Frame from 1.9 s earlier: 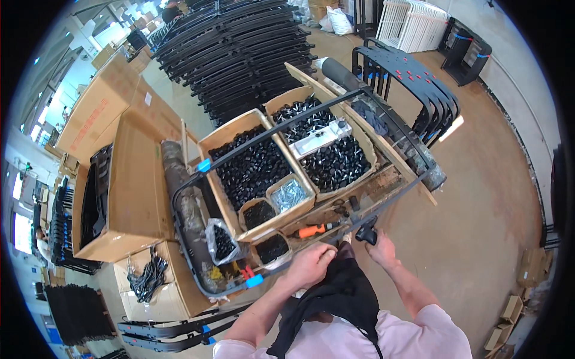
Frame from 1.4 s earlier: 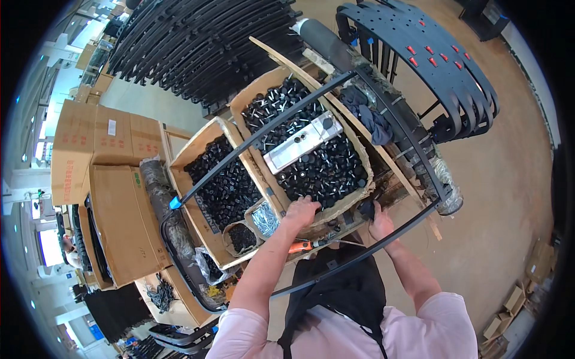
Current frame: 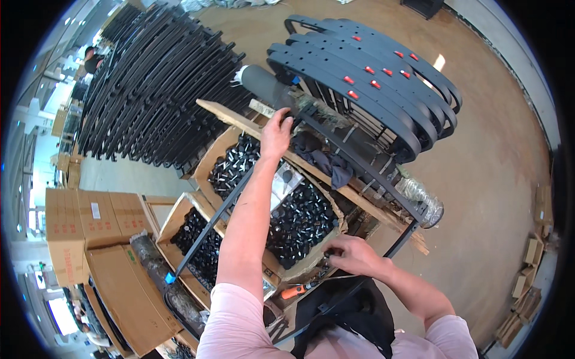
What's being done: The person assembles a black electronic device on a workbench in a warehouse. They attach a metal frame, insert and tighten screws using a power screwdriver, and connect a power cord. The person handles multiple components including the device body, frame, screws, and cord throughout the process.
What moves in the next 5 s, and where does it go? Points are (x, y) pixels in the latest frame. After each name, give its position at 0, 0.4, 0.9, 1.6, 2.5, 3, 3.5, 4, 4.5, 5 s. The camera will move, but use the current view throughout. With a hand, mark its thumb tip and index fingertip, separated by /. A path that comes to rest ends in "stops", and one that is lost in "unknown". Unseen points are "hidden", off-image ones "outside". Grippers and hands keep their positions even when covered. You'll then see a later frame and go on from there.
black round-headed screw: (287, 117) (291, 120) (292, 118) (294, 116) (297, 113) stops
black round-headed screw: (333, 253) (363, 249) (405, 240) (420, 230) (422, 226) stops
left hand: (289, 120)/(286, 110) (290, 123)/(295, 111) (287, 119)/(292, 111) (291, 117)/(294, 109) (294, 116)/(293, 108) (294, 116)/(294, 108) (294, 117)/(293, 109) (296, 118)/(293, 109) (292, 116)/(296, 107) (302, 119)/(294, 104)
right hand: (333, 259)/(326, 248) (361, 258)/(359, 247) (405, 248)/(408, 235) (419, 236)/(421, 226) (419, 234)/(433, 224) (423, 241)/(432, 226) (426, 242)/(434, 230) (430, 241)/(437, 233) (432, 238)/(435, 232) (421, 239)/(433, 230)

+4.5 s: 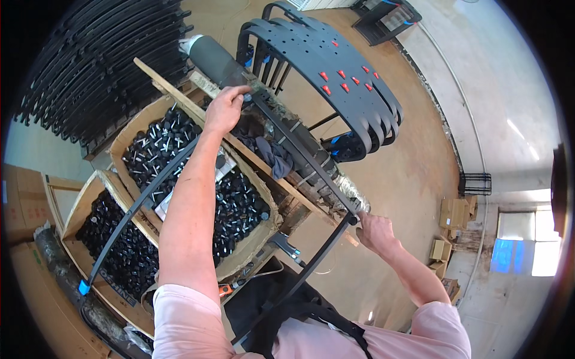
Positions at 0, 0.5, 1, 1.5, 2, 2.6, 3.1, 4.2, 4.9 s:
left hand: (242, 97)/(248, 88) (252, 102)/(246, 85) (254, 106)/(242, 85) (259, 101)/(229, 81) (248, 89)/(225, 74) (256, 96)/(233, 100) (255, 99)/(238, 93) (156, 171)/(163, 158) (163, 213)/(166, 195)
right hand: (363, 231)/(365, 225) (353, 231)/(363, 224) (351, 236)/(362, 226) (349, 215)/(360, 225) (347, 215)/(357, 226) (348, 216)/(358, 226) (347, 213)/(359, 221) (352, 213)/(363, 221) (286, 207)/(287, 199)

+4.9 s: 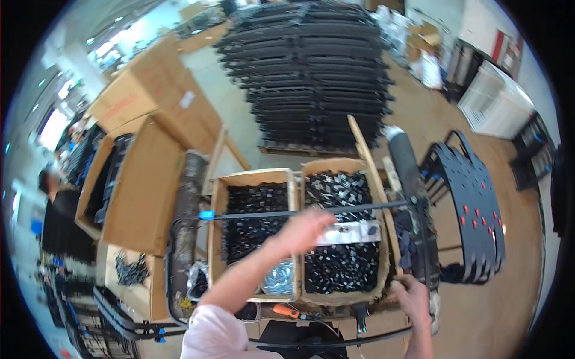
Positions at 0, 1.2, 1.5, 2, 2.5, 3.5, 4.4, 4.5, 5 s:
black round-headed screw: (395, 283) (312, 210) (303, 201) (297, 202) (293, 202) (296, 199) (298, 202) (293, 202) (302, 198)
black round-headed screw: hidden (248, 332) (246, 339) (261, 344) (270, 347) (302, 345) (311, 336) stops
left hand: (321, 231)/(332, 223) (248, 336)/(251, 326) (247, 342)/(248, 332) (263, 348)/(262, 337) (273, 352)/(271, 340) (304, 352)/(311, 343) (307, 343)/(311, 335) (309, 343)/(312, 334) (304, 345)/(310, 334)
right hand: (393, 286)/(396, 282) (312, 217)/(311, 205) (305, 207)/(300, 197) (303, 205)/(295, 200) (288, 198)/(300, 196) (294, 196)/(303, 192) (297, 201)/(305, 198) (292, 201)/(303, 193) (297, 199)/(305, 192)

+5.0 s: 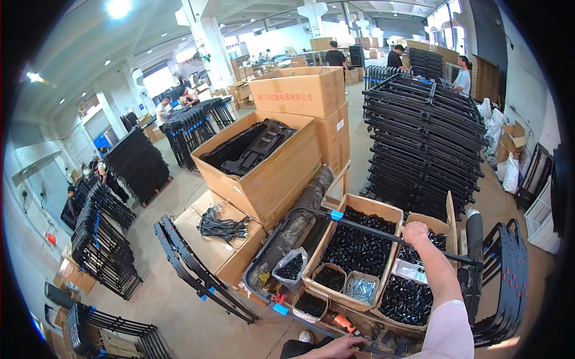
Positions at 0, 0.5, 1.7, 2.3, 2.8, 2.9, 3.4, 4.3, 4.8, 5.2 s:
black power cord: hidden hidden hidden hidden hidden hidden hidden hidden (222, 227) (203, 219)
left hand: (358, 350)/(366, 342) (363, 352)/(366, 343) (360, 349)/(365, 339) (365, 349)/(372, 343) (361, 348)/(366, 345) (361, 348)/(366, 347) (366, 348)/(367, 340) (269, 260)/(270, 256) (224, 233)/(225, 241) (199, 221)/(200, 222)
right hand: (402, 233)/(407, 231) (405, 237)/(407, 232) (406, 237)/(407, 234) (407, 235)/(408, 234) (406, 237)/(407, 235) (404, 238)/(405, 235) (401, 240)/(404, 235) (368, 348)/(378, 352) (377, 358)/(387, 353) (380, 353)/(388, 348)

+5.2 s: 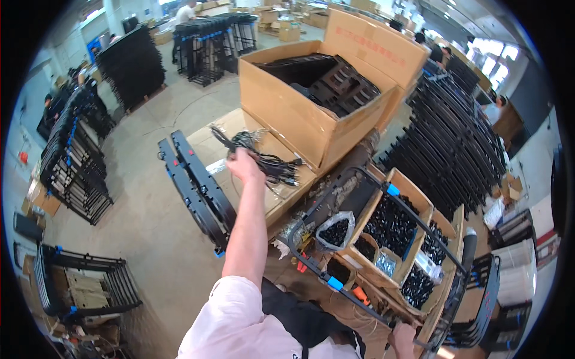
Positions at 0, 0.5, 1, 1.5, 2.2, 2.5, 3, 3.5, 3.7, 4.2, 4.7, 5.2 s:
black power cord: (243, 148) (201, 50) (359, 184) (350, 285) (360, 285) (361, 291) (367, 310) (365, 327) (361, 334) (339, 334) (313, 311) (290, 292)
left hand: (236, 149)/(237, 151) (209, 47)/(207, 49) (355, 207)/(354, 194) (348, 294)/(354, 279) (364, 285)/(356, 297) (362, 291)/(353, 303) (329, 316)/(326, 308) (373, 298)/(379, 287) (360, 311)/(358, 305) (329, 322)/(344, 316) (312, 295)/(311, 295) (293, 267)/(295, 273)
right hand: (393, 329)/(399, 326) (395, 331)/(398, 326) (393, 330)/(393, 327) (385, 324)/(393, 323) (417, 252)/(408, 251) (443, 256)/(436, 255) (429, 275)/(427, 268) (363, 335)/(367, 322) (360, 343)/(363, 331) (341, 345)/(341, 333) (319, 325)/(318, 315) (294, 300)/(294, 293)

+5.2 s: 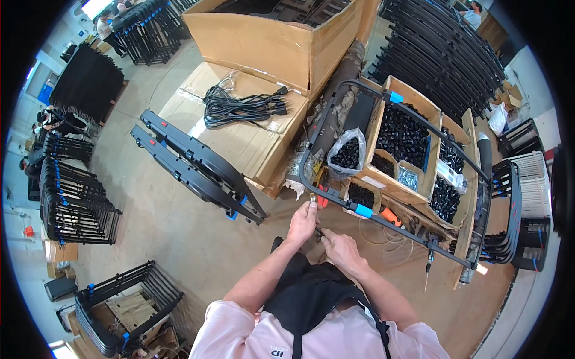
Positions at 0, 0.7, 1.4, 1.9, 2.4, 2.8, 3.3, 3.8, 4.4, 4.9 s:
black power cord: (319, 232) (319, 225) (319, 214) (316, 224) (312, 215) (320, 184) (317, 176) (320, 176) stops
left hand: (315, 204)/(319, 210) (321, 202)/(325, 207) (302, 203)/(301, 198) (313, 239)/(313, 244) (305, 225)/(310, 231) (313, 205)/(317, 211) (314, 204)/(316, 207) (317, 203)/(321, 206) stops
right hand: (325, 240)/(324, 231) (325, 235)/(325, 226) (318, 220)/(312, 227) (318, 211)/(322, 216) (338, 169)/(337, 179) (343, 141)/(337, 146) (317, 149)/(319, 160) (323, 154)/(328, 160) (348, 158)/(348, 154) (350, 150)/(350, 149)

